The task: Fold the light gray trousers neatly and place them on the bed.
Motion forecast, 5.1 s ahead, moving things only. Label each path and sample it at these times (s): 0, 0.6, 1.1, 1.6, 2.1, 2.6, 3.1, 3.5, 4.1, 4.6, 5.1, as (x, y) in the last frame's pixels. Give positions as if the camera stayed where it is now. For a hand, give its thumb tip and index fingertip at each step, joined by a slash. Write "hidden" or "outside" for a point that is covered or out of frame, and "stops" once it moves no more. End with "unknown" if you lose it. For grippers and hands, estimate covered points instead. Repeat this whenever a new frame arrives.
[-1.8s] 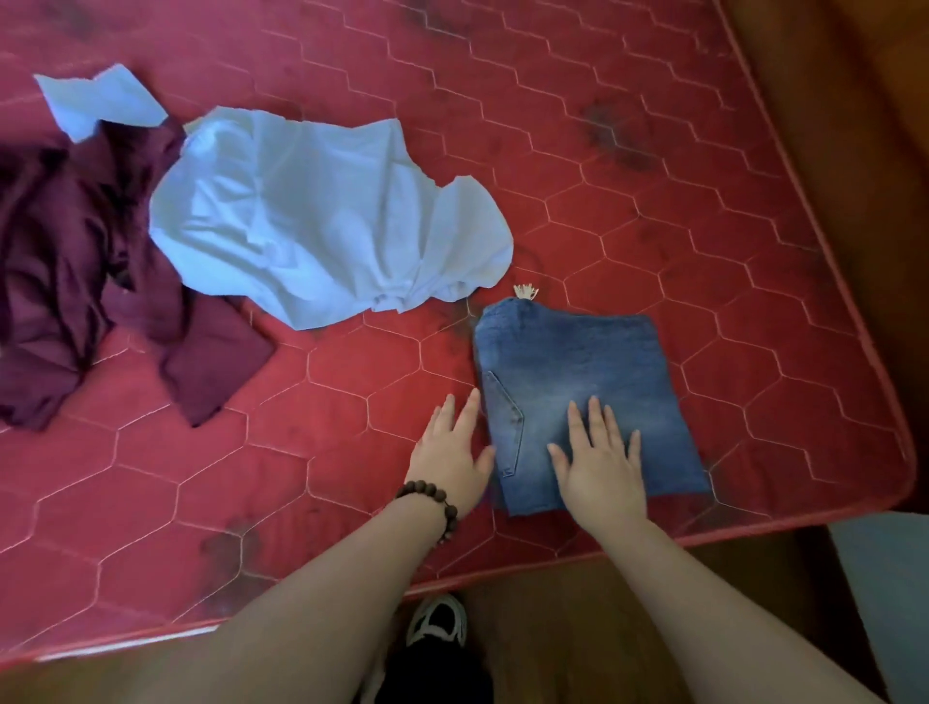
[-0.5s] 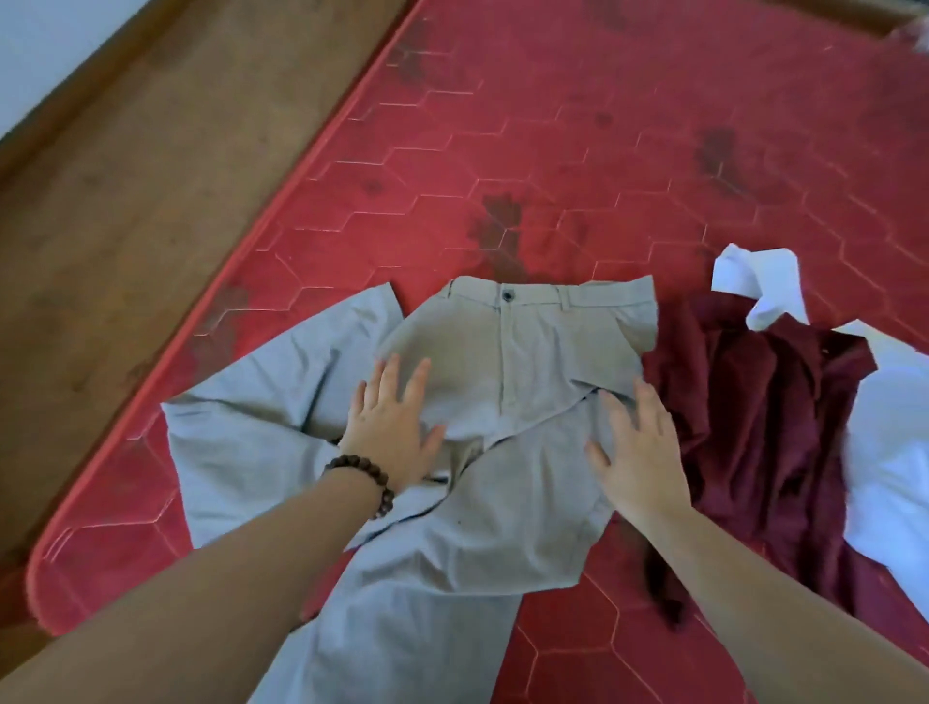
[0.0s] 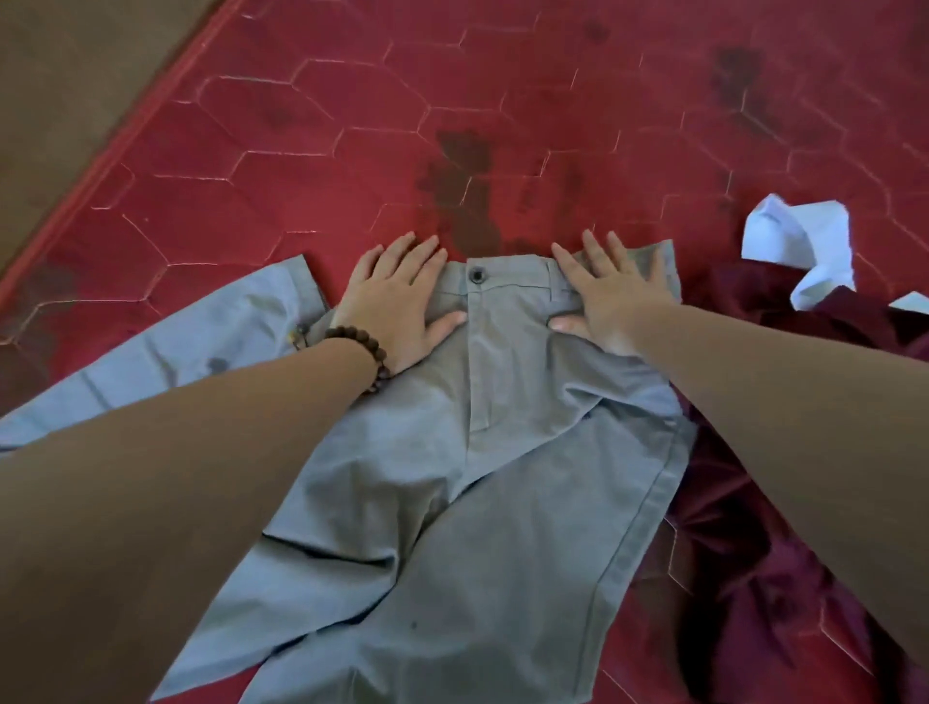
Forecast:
light gray trousers: (450, 501) (390, 607) hidden hidden hidden hidden hidden hidden hidden hidden hidden
left hand: (463, 309)/(441, 249) (432, 432)/(386, 438) unknown
right hand: (547, 313)/(558, 239) (609, 407)/(593, 379) unknown

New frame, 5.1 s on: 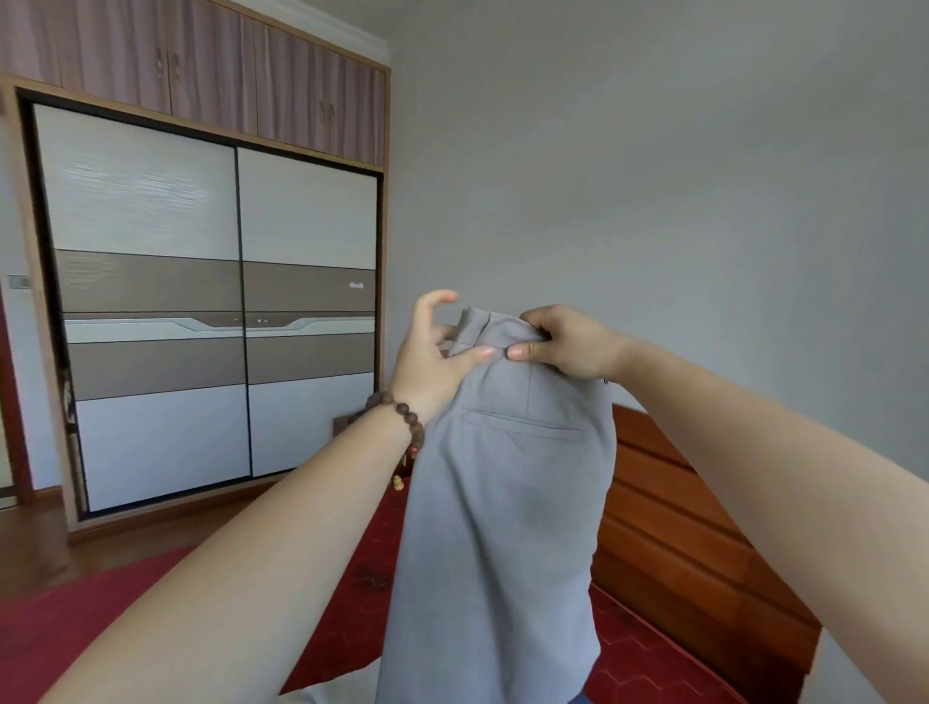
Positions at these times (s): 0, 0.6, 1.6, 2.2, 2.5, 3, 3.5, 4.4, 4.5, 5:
light gray trousers: (501, 530) (502, 532) (399, 526) (380, 492) (332, 547) outside outside outside outside outside
left hand: (496, 352)/(464, 305) (491, 436)/(483, 432) (385, 538)/(374, 551) (270, 539)/(278, 540) (215, 534)/(217, 541) outside outside outside outside outside
right hand: (505, 354)/(523, 356) (535, 334)/(554, 339) (416, 370)/(412, 363) (520, 356)/(526, 335) (516, 433)/(527, 406) (525, 643)/(536, 611) (502, 700)/(497, 697) outside outside outside

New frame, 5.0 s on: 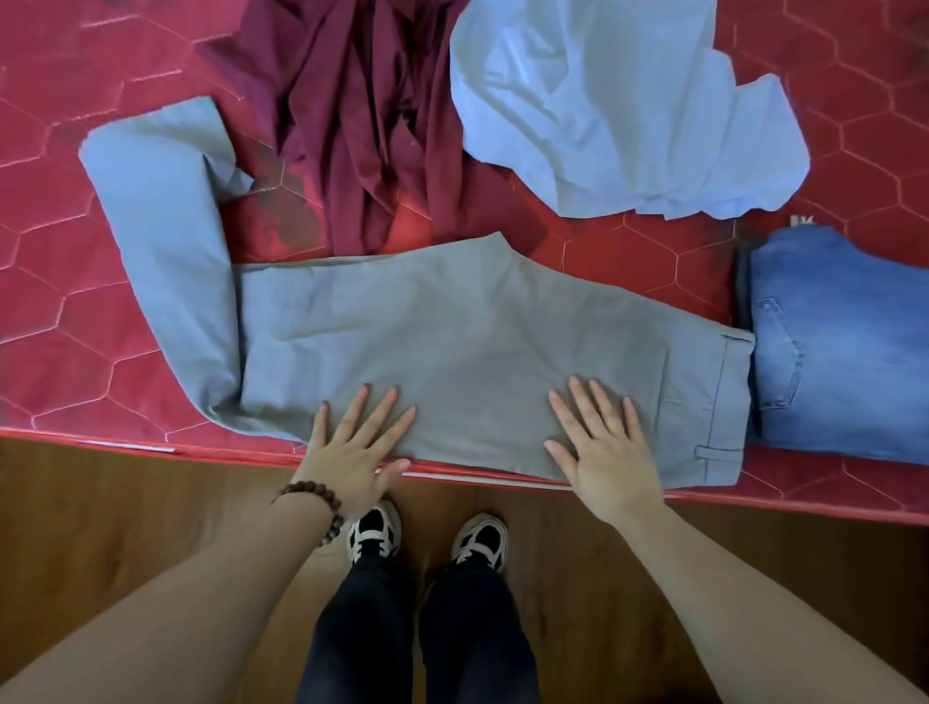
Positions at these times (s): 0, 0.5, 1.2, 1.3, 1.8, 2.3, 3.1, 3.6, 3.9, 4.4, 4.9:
light gray trousers: (428, 356) (428, 356) (428, 356) (428, 356) (379, 337) (345, 347) (329, 331) (269, 309) (350, 321) (357, 340) (356, 346)
left hand: (408, 453)/(412, 403) (517, 335)/(520, 292) (392, 356)/(367, 305) (354, 361)/(330, 309) (220, 289)/(216, 280) (73, 379)/(84, 328) (31, 310)/(23, 296) outside (13, 294)/outside (12, 317)/outside (2, 329)/outside
right hand: (550, 435)/(556, 393) (521, 349)/(530, 309) (556, 397)/(580, 358) (487, 406)/(504, 371) (221, 330)/(257, 318) (173, 394)/(175, 355) (85, 317)/(105, 273) outside/(53, 288) (103, 297)/(113, 232) (97, 306)/(83, 268) (72, 344)/(25, 276)

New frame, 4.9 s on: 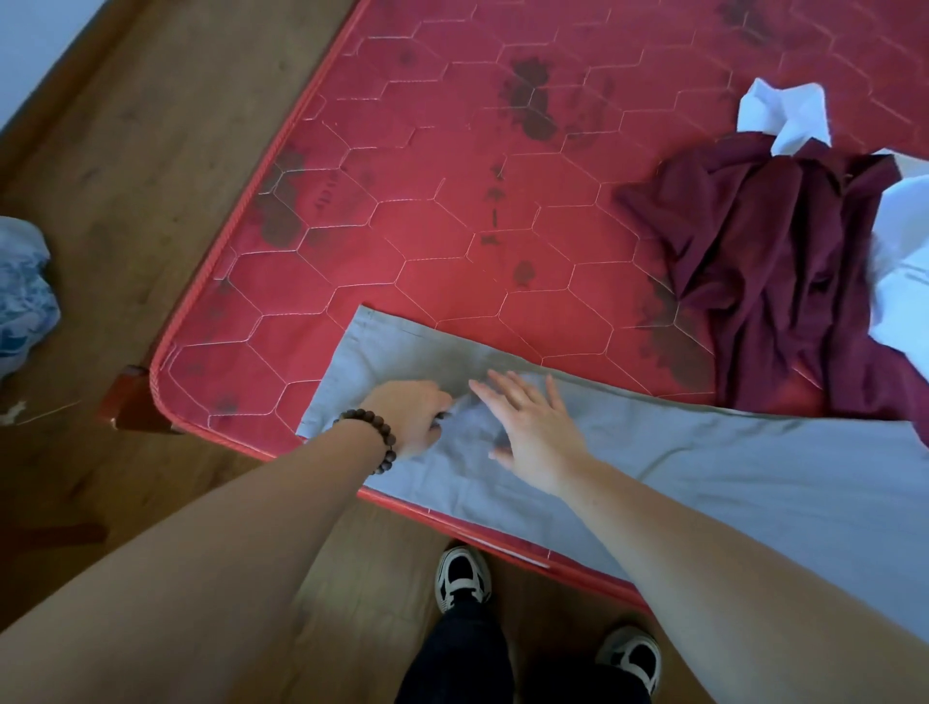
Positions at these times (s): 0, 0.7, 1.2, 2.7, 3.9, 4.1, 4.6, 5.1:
light gray trousers: (755, 508) (687, 504) (691, 501) (691, 501) (691, 501) (691, 501) (641, 485) (688, 496)
left hand: (440, 417)/(436, 417) (780, 496)/(761, 451) (624, 469)/(604, 405) (496, 500)/(498, 434) (441, 404)/(433, 367) (585, 458)/(578, 435) (755, 550)/(769, 467) (571, 465)/(619, 438)
right hand: (490, 443)/(475, 375) (882, 486)/(909, 481) (712, 499)/(704, 437) (531, 483)/(559, 442) (482, 426)/(486, 377) (655, 507)/(660, 446) (784, 557)/(780, 514) (747, 542)/(725, 496)

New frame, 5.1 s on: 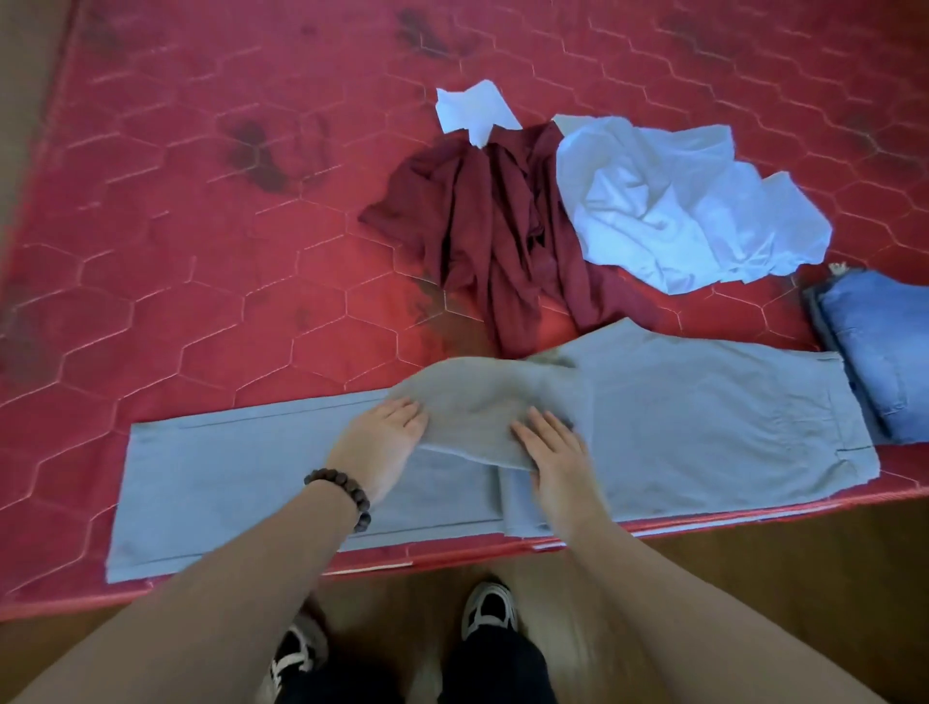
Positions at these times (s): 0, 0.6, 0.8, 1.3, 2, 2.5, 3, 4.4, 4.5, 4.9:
light gray trousers: (508, 443) (478, 455) (477, 454) (471, 447) (448, 454) (470, 443) (492, 445) (485, 462) (487, 453) (487, 453)
left hand: (378, 468)/(410, 426) (124, 540)/(176, 473) (191, 536)/(198, 474) (181, 462)/(173, 466) (119, 504)/(125, 440) (207, 437)/(227, 392) (242, 406)/(234, 412) (399, 390)/(396, 378) (429, 422)/(432, 393) (400, 456)/(394, 413)
right hand: (533, 463)/(515, 433) (301, 537)/(295, 484) (265, 539)/(291, 489) (270, 442)/(266, 403) (212, 450)/(201, 407) (303, 412)/(309, 409) (340, 408)/(365, 399) (477, 372)/(492, 362) (476, 396)/(485, 374) (426, 438)/(445, 398)

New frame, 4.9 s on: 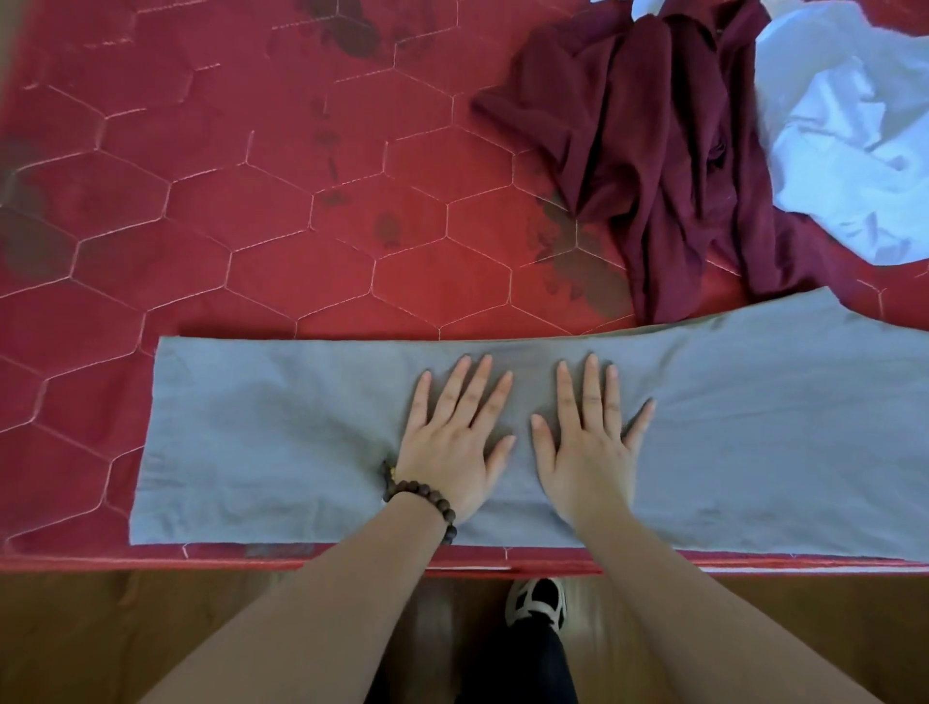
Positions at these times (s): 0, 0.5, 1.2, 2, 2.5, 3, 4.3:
light gray trousers: (595, 443) (595, 443) (595, 443) (595, 443) (595, 443) (596, 436) (667, 398)
left hand: (507, 434)/(499, 376) (226, 431)/(218, 374) (478, 486)/(469, 426) (302, 489)/(283, 420) (210, 533)/(227, 454) (185, 476)/(204, 408) (737, 514)/(765, 447)
right hand: (541, 415)/(569, 365) (248, 435)/(271, 380) (489, 499)/(496, 441) (309, 462)/(324, 406) (255, 466)/(267, 409) (199, 492)/(208, 446) (894, 432)/(901, 440)

